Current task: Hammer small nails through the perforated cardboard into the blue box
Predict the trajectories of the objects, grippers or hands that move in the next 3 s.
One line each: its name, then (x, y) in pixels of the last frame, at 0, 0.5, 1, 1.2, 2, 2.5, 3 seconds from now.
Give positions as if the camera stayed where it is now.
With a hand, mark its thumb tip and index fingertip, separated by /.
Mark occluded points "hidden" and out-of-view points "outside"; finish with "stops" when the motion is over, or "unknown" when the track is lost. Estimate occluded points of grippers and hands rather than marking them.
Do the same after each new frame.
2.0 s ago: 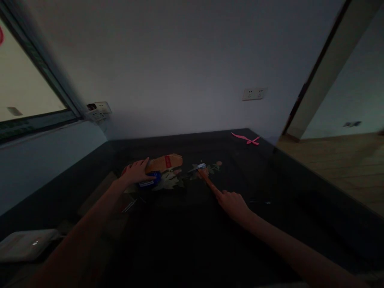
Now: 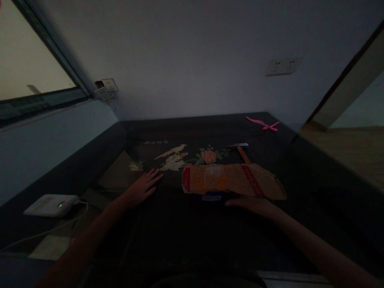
left hand: (156, 187)/(163, 175) (182, 229)/(197, 213) (219, 242)/(234, 223) (221, 241)/(233, 220) (200, 209)/(204, 210) (191, 212)/(194, 213) (192, 223)/(192, 225)
right hand: (227, 199)/(224, 184) (224, 197)/(218, 189) (226, 201)/(219, 197) (227, 200)/(219, 197) (224, 197)/(221, 187) stops

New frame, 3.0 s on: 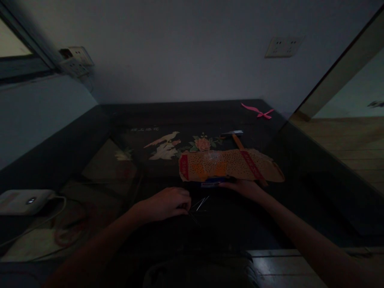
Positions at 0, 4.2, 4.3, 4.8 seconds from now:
wooden-handled hammer: (240, 145) (232, 150) (232, 153) (225, 154)
small metal nail: (193, 216) (200, 153) stops
left hand: (186, 212)/(187, 213) (199, 155)/(200, 150) (199, 155)/(199, 149) (198, 155)/(195, 143)
right hand: (219, 184)/(217, 176) (259, 192)/(245, 167) (256, 193)/(243, 170) (247, 191)/(235, 178)

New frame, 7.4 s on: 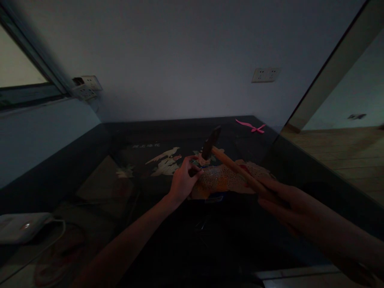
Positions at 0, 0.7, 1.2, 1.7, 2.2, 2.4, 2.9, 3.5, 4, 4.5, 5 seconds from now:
wooden-handled hammer: (230, 163) (225, 174) (226, 171) (227, 170) (232, 172) (238, 171) (255, 175) (256, 177) (256, 174) (252, 175) (250, 172)
small metal nail: hidden hidden hidden hidden hidden hidden hidden (200, 225) (195, 221) (198, 192) (200, 168)
left hand: (201, 171)/(198, 159) (201, 172)/(197, 159) (201, 172)/(197, 160) (201, 171)/(198, 160) (202, 172)/(200, 161) (202, 173)/(201, 160) (208, 226)/(212, 225) (197, 233)/(197, 234) (186, 218)/(192, 218) (192, 194)/(190, 190) (198, 168)/(197, 167)
right hand: (254, 198)/(239, 189) (253, 206)/(240, 204) (253, 206)/(238, 198) (254, 207)/(239, 202) (255, 209)/(243, 196) (261, 208)/(250, 192) (265, 218)/(255, 200) (269, 221)/(258, 202) (268, 217)/(259, 200) (263, 217)/(254, 200) (261, 216)/(252, 200)

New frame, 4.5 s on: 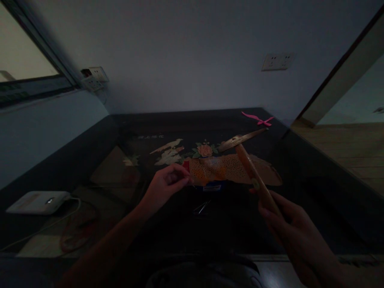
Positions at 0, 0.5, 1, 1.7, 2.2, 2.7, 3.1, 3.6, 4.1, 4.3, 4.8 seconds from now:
wooden-handled hammer: (249, 166) (247, 163) (244, 161) (228, 161) (229, 163) (232, 158) (230, 161) (232, 159) (230, 162) stops
small metal nail: (194, 179) (198, 158) (205, 160) stops
left hand: (189, 180)/(187, 177) (196, 157)/(195, 157) (205, 159)/(204, 158) (204, 161)/(204, 159) stops
right hand: (255, 205)/(250, 190) (253, 203)/(247, 190) (248, 198)/(243, 187) (250, 199)/(240, 186) (252, 200)/(243, 192) (254, 199)/(245, 191) (253, 200)/(243, 189) (254, 199)/(244, 188) (253, 200)/(244, 193) (249, 201)/(243, 195) (249, 199)/(241, 189)

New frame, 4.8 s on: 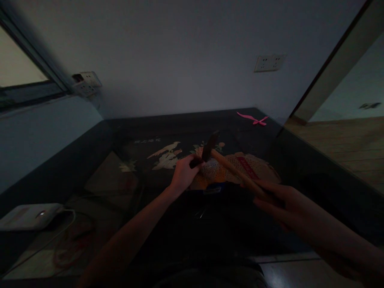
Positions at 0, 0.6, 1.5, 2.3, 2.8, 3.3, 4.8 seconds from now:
wooden-handled hammer: (229, 166) (230, 163) (256, 170) (267, 171) (262, 171) (258, 167) (236, 154)
small metal nail: hidden hidden (204, 209) (204, 209) (199, 211) (197, 165) (208, 161)
left hand: (202, 164)/(203, 162) (202, 164)/(203, 162) (202, 163)/(202, 158) (192, 206)/(194, 208) (191, 211)/(195, 212) (197, 169)/(197, 159) (207, 162)/(207, 161)
right hand: (250, 200)/(241, 190) (253, 201)/(242, 189) (269, 210)/(261, 197) (281, 218)/(270, 199) (273, 215)/(264, 197) (268, 211)/(259, 195) (259, 195)/(247, 180)

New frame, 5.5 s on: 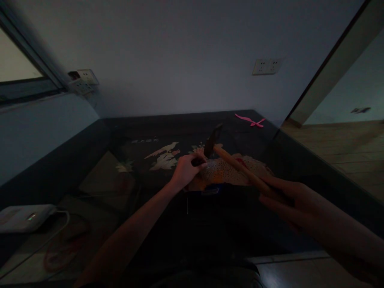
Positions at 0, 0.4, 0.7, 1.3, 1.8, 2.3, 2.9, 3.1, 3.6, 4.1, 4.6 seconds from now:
wooden-handled hammer: (232, 161) (231, 164) (229, 167) (232, 163) (232, 164) (230, 168) (251, 170) (253, 171) (260, 171) stops
small metal nail: (187, 206) (187, 206) (187, 206) (187, 206) (187, 206) (187, 206) (187, 206) (187, 206) (187, 211) (183, 208) (209, 158)
left hand: (205, 164)/(206, 163) (205, 164)/(206, 163) (205, 165)/(206, 163) (205, 165)/(206, 163) (205, 165)/(206, 164) (205, 166)/(206, 163) (207, 164)/(209, 156) (200, 166)/(203, 158) (188, 204)/(185, 206) (177, 213)/(183, 210) (207, 157)/(205, 156)
right hand: (255, 200)/(244, 186) (254, 202)/(244, 190) (254, 203)/(243, 188) (256, 201)/(246, 191) (256, 204)/(246, 190) (255, 204)/(245, 193) (266, 208)/(256, 194) (268, 209)/(259, 197) (267, 213)/(258, 200) (265, 212)/(257, 198) (265, 216)/(257, 201)

